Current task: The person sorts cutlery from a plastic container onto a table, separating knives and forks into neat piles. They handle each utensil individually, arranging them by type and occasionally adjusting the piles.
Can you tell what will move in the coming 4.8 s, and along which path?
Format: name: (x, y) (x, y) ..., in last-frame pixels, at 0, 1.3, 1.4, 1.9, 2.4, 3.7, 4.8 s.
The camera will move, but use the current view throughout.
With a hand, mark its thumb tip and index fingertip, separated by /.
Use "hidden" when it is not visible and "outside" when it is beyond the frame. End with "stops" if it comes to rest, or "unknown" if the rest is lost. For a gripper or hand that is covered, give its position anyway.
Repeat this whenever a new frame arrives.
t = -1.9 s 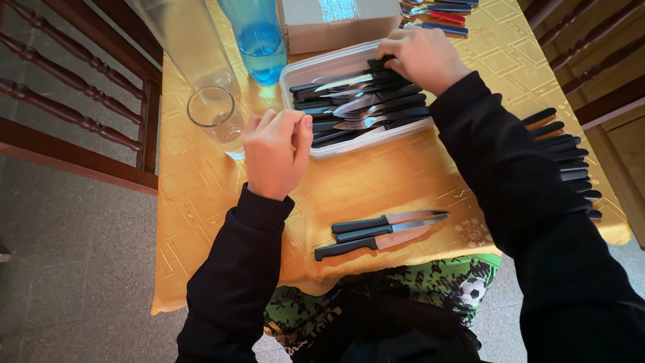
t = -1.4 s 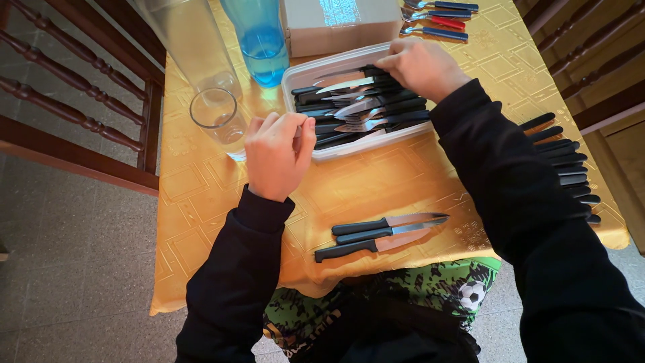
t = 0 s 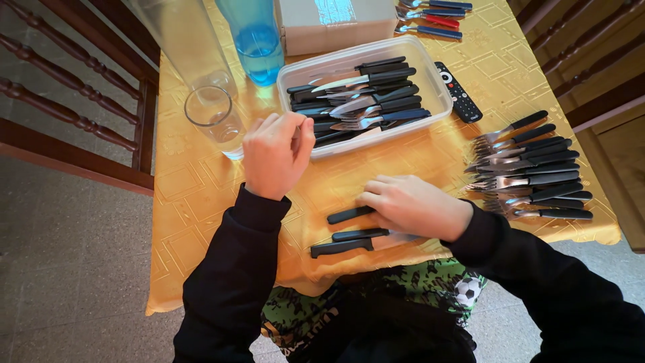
dark-handled kitchen knife: (377, 208) (383, 108) (383, 110) stops
black-handled pointed knife: (387, 232) (387, 232) (387, 232) (387, 232) (387, 232) (381, 111) (370, 80)
left hand: (308, 121)/(304, 133) (303, 124)/(303, 136) (305, 123)/(301, 136) (306, 122)/(300, 139) (313, 127)/(308, 137) (325, 134)/(316, 151) (305, 119)/(303, 119)
right hand: (372, 216)/(371, 207) (399, 111)/(392, 104) (401, 116)/(393, 106) (392, 113)/(381, 115) (371, 216)/(368, 210) (411, 104)/(421, 77) (386, 87)/(378, 85)

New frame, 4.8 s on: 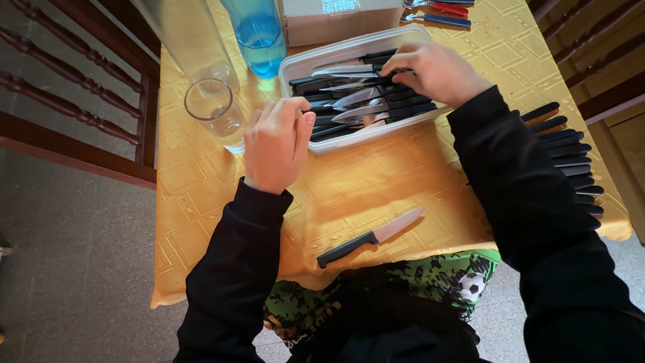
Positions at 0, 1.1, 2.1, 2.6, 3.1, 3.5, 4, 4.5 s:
wide-bladed black-handled knife: (374, 237) (374, 237) (373, 242) (394, 156) (375, 121) (391, 115) stops
left hand: (308, 112)/(306, 112) (308, 114)/(308, 123) (328, 128)/(320, 140) (348, 162)/(351, 160) (339, 134)/(326, 144) (298, 111)/(298, 102) (302, 114)/(306, 115) (309, 116)/(312, 120)
right hand: (391, 78)/(383, 75) (378, 67)/(362, 62) (352, 255)/(353, 242) (418, 163)/(436, 137) (399, 120)/(395, 106) (414, 113)/(404, 104) (409, 116)/(401, 106) (484, 100)/(474, 103)

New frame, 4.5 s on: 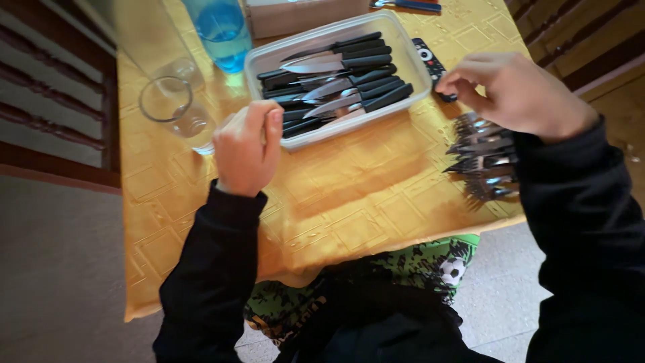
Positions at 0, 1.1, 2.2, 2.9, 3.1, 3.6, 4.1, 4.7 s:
bunch of black-handled forks and knives: (491, 159) (518, 154) (515, 157) (501, 169) (498, 176) (416, 197) (347, 195) (355, 188)
left hand: (273, 113)/(278, 116) (290, 120)/(293, 126) (480, 262)/(466, 269) (502, 247)/(507, 238) (505, 244)/(504, 226) (445, 244)/(446, 220) (396, 243)/(392, 244) (389, 240)/(392, 235)
right hand: (451, 88)/(441, 91) (526, 176)/(518, 154) (513, 183)/(515, 156) (500, 200)/(500, 163) (496, 209)/(496, 169) (429, 234)/(427, 186) (378, 210)/(349, 169) (354, 199)/(361, 185)

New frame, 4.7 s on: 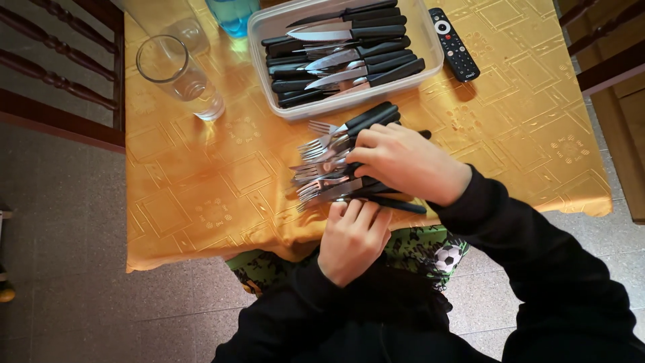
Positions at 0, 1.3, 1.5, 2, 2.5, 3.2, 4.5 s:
black-handled steak knife: (363, 184) (355, 182) (356, 175) (399, 141) (334, 5) (325, 18) (328, 17)
left hand: (383, 219)/(386, 214) (378, 214)/(378, 213) (387, 209)/(380, 219) (368, 163)/(368, 160) (306, 3)/(316, 7) (309, 15)/(303, 13) (323, 48)/(321, 31)
right hand: (353, 175)/(361, 162) (362, 183)/(367, 173) (363, 175)/(371, 176) (393, 151)/(399, 153) (388, 139)/(391, 136) (371, 139)/(355, 126) (362, 80)/(366, 78)

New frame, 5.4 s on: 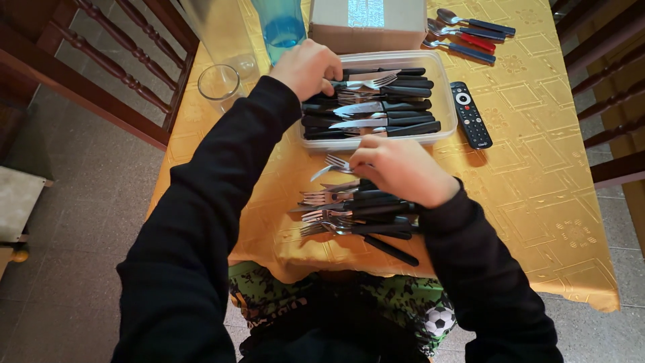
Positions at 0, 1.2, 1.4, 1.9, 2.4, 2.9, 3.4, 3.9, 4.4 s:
black-handled fork: (361, 164) (387, 111) (372, 103) (348, 90) (347, 94) (356, 90) stops
black-handled fork: (361, 172) (361, 172) (361, 172) (361, 172) (361, 172) (363, 173) (377, 142) (366, 100) (343, 101)
left hand: (330, 93)/(335, 78) (359, 129)/(362, 112) (348, 117)/(354, 104) (340, 94)/(341, 87) (336, 102)/(338, 88) (341, 97)/(335, 99) (332, 94)/(334, 90) (347, 109)/(352, 99) (337, 106)/(339, 102)
right hand: (354, 169)/(355, 168) (378, 121)/(385, 118) (389, 127)/(387, 124) (384, 177)/(384, 172) (372, 170)/(366, 166) (358, 173)/(355, 165) (367, 137)/(377, 126) (384, 141)/(389, 142) (366, 190)/(368, 183)

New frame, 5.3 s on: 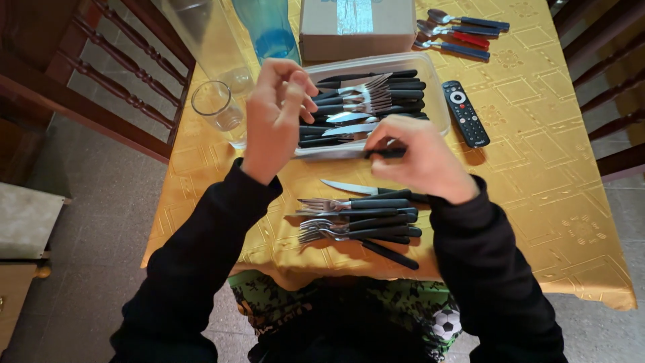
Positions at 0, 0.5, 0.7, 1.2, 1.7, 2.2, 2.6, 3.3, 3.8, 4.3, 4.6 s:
black-handled steak knife: (371, 153) (392, 111) (378, 111) (345, 117) (346, 117) hidden hidden hidden hidden hidden hidden
black-handled steak knife: (376, 191) (376, 191) (376, 191) (371, 192) (377, 163) (379, 124) (345, 118) (341, 126) hidden hidden hidden
black-handled fork: (352, 204) (352, 204) (352, 204) (352, 204) (352, 204) (352, 204) (352, 204) (355, 197) (376, 134) (361, 117) (335, 134)
left hand: (301, 75)/(304, 79) (364, 142)/(362, 125) (342, 125)/(347, 114) (321, 123)/(323, 118) (323, 115)/(321, 107) (352, 144)/(351, 129) (331, 131)/(328, 120) (332, 134)/(329, 133) (338, 112)/(336, 113) (336, 133)/(337, 122) (326, 141)/(326, 134)
right hand: (376, 159)/(368, 153) (381, 124)/(391, 122) (375, 136)/(378, 140) (357, 195)/(362, 188) (363, 169)/(359, 166) (384, 128)/(399, 119) (361, 186)/(358, 182) (349, 205)/(351, 197) (378, 139)/(382, 132) (367, 158)/(367, 156) (352, 199)/(352, 193)

